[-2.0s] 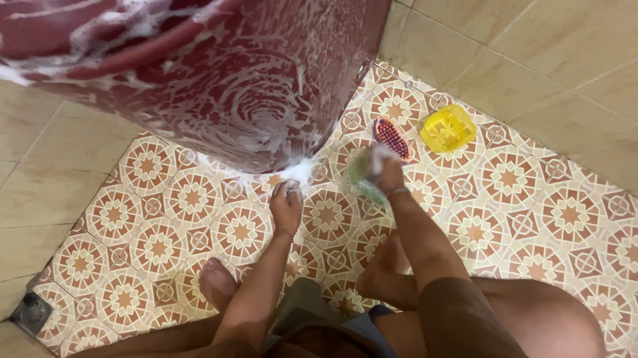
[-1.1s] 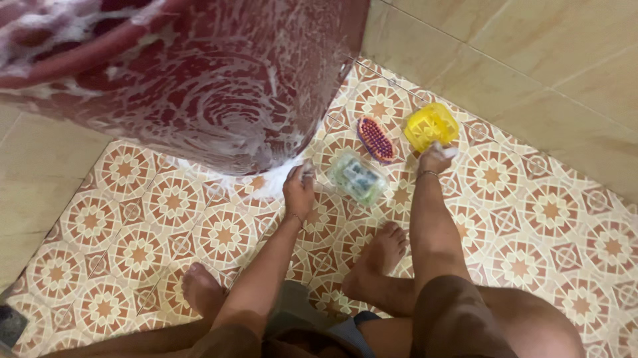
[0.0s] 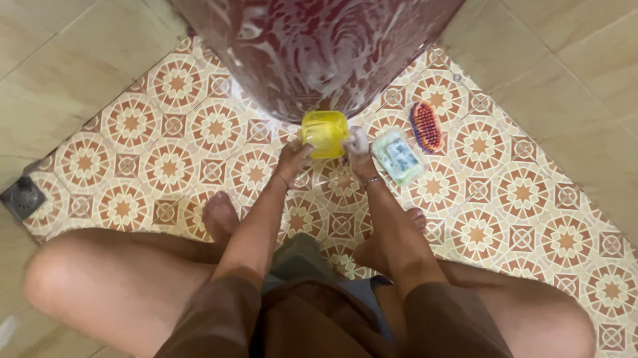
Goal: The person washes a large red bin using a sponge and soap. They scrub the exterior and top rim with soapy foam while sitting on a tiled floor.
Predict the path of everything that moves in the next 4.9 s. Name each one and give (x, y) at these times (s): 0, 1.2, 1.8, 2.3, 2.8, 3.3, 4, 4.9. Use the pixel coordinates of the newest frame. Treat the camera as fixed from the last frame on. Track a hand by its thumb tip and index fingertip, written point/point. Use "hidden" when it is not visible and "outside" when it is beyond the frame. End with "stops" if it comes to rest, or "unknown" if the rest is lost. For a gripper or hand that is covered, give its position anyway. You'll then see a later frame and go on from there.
yellow plastic container: (325, 133) (298, 138) (302, 139) (306, 137) (348, 138) (363, 123) (474, 123) (476, 141)
yellow and green sponge: (401, 156) (401, 156) (401, 156) (401, 156) (401, 156) (401, 156) (425, 158) (436, 139)
clear rectangular soap tray: (398, 157) (398, 157) (398, 157) (398, 157) (398, 157) (398, 157) (398, 157) (438, 162)
left hand: (312, 145)/(313, 143) (287, 149)/(281, 141) (292, 150)/(285, 138) (291, 146)/(290, 140) (313, 137)/(320, 145) (331, 130)/(334, 131) (403, 154)/(406, 143) (412, 155)/(422, 142)
right hand: (348, 138)/(346, 134) (316, 154)/(311, 152) (305, 153)/(307, 147) (334, 132)/(319, 133) (362, 140)/(370, 116) (372, 126)/(390, 103) (490, 137)/(494, 136) (492, 151)/(496, 153)

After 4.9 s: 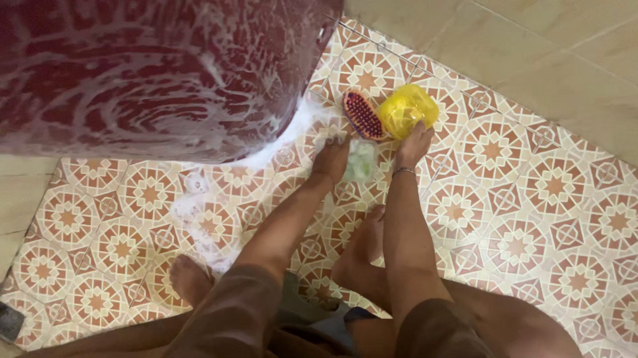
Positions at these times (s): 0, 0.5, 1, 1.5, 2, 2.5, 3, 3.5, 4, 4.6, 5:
yellow and green sponge: (339, 145) (304, 109) (192, 60) (136, 81) (147, 103) outside outside outside outside (68, 175) outside
clear rectangular soap tray: (359, 161) (337, 163) stops
left hand: (341, 152)/(348, 134) (287, 88)/(297, 107) (208, 150)/(225, 149) (21, 167)/outside (8, 160)/outside outside (14, 182)/outside (95, 117)/(38, 103) (110, 127)/(92, 120) (137, 135)/(124, 127) outside
right hand: (423, 121)/(432, 120) (312, 107)/(308, 101) (234, 71)/(251, 41) (227, 51)/(233, 35) (232, 59)/(245, 39) (130, 83)/(139, 58) (68, 150)/(31, 155) (169, 116)/(159, 110) (188, 111)/(181, 103) (190, 112)/(184, 103) (175, 113)/(161, 105)

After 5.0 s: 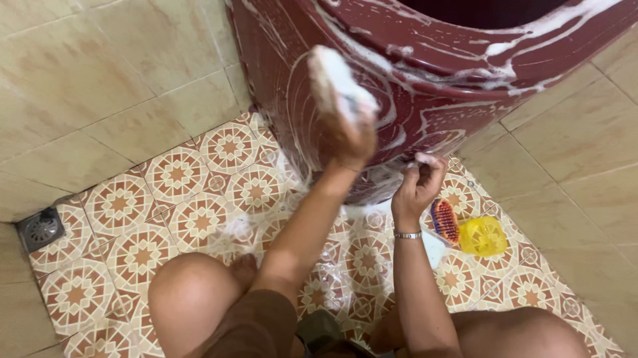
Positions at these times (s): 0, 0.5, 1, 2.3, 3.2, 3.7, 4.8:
yellow and green sponge: (340, 82) (306, 101) (332, 130) (418, 130) (454, 139) (439, 162) (407, 108)
left hand: (353, 101)/(321, 68) (315, 107)/(297, 95) (337, 130)/(313, 107) (339, 124)/(334, 92) (320, 149)/(309, 116) (321, 151)/(310, 116) (338, 135)/(341, 101)
right hand: (415, 165)/(420, 158) (410, 168)/(412, 160) (409, 170)/(411, 162) (393, 142)/(422, 125) (426, 148)/(471, 139) (419, 168)/(455, 160) (390, 142)/(392, 119)

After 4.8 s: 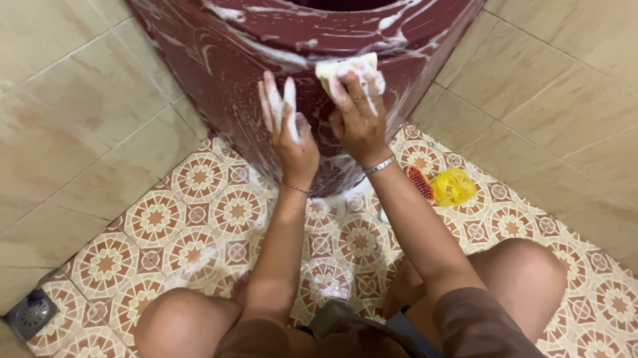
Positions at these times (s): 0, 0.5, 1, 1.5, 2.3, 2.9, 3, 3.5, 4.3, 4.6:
yellow and green sponge: (348, 74) (386, 67) (293, 57) (275, 57) (266, 42) outside (235, 17) (379, 55) (348, 61) (261, 48)
left hand: (296, 110)/(290, 79) (292, 108)/(288, 82) (306, 100)/(302, 78) (272, 52)/(230, 22) (280, 61)/(259, 35) (206, 3)/outside (242, 31)/(222, 9) (359, 89)/(368, 68) (259, 58)/(265, 37) (188, 71)/(181, 54)
right hand: (344, 108)/(338, 85) (378, 88)/(373, 62) (303, 89)/(318, 74) (342, 87)/(348, 78) (349, 96)/(353, 90) (352, 97)/(354, 93) (350, 98)/(356, 91) (367, 85)/(376, 66) (332, 81)/(351, 23) (265, 56)/(263, 11)

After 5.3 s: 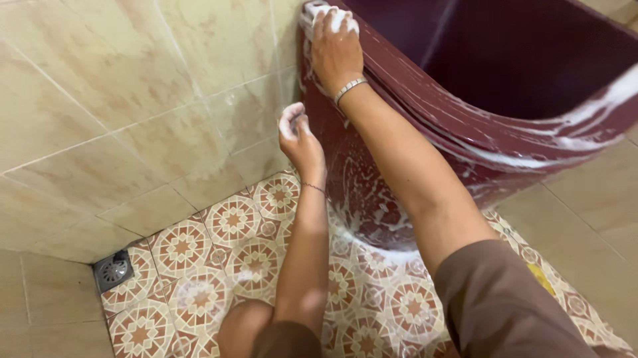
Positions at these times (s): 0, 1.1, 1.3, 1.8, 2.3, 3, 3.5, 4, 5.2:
yellow and green sponge: (331, 18) (615, 90) (635, 72) (582, 113) (443, 142) (379, 100) (359, 57) hidden (570, 126)
left hand: (301, 115)/(300, 106) (499, 145)/(490, 137) (506, 142)/(496, 137) (495, 154)/(494, 141) (398, 135)/(401, 111) (380, 145)/(379, 118) (360, 70)/(350, 55) unknown
right hand: (322, 38)/(327, 7) (628, 98)/(595, 76) outside/(617, 59) (599, 121)/(563, 97) (440, 140)/(448, 117) (380, 127)/(397, 61) (479, 138)/(465, 129) (477, 129)/(467, 124) (575, 132)/(587, 116)

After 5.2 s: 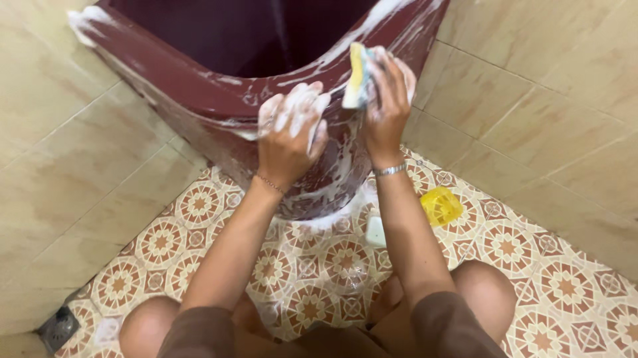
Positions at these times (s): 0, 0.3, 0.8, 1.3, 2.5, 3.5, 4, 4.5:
yellow and green sponge: (359, 76) (401, 21) (408, 26) (380, 74) (208, 115) (154, 86) (241, 116) (174, 94)
left hand: (319, 121)/(322, 98) (311, 115)/(310, 96) (318, 106)/(316, 90) (293, 152)/(297, 124) (219, 165)/(194, 141) (196, 164)/(162, 142) (202, 166)/(179, 142) (197, 132)/(201, 110)
right hand: (365, 80)/(367, 63) (410, 33)/(412, 13) (414, 38)/(417, 20) (377, 89)/(380, 77) (225, 120)/(208, 99) (165, 83)/(163, 82) (248, 120)/(244, 111) (203, 113)/(190, 97)

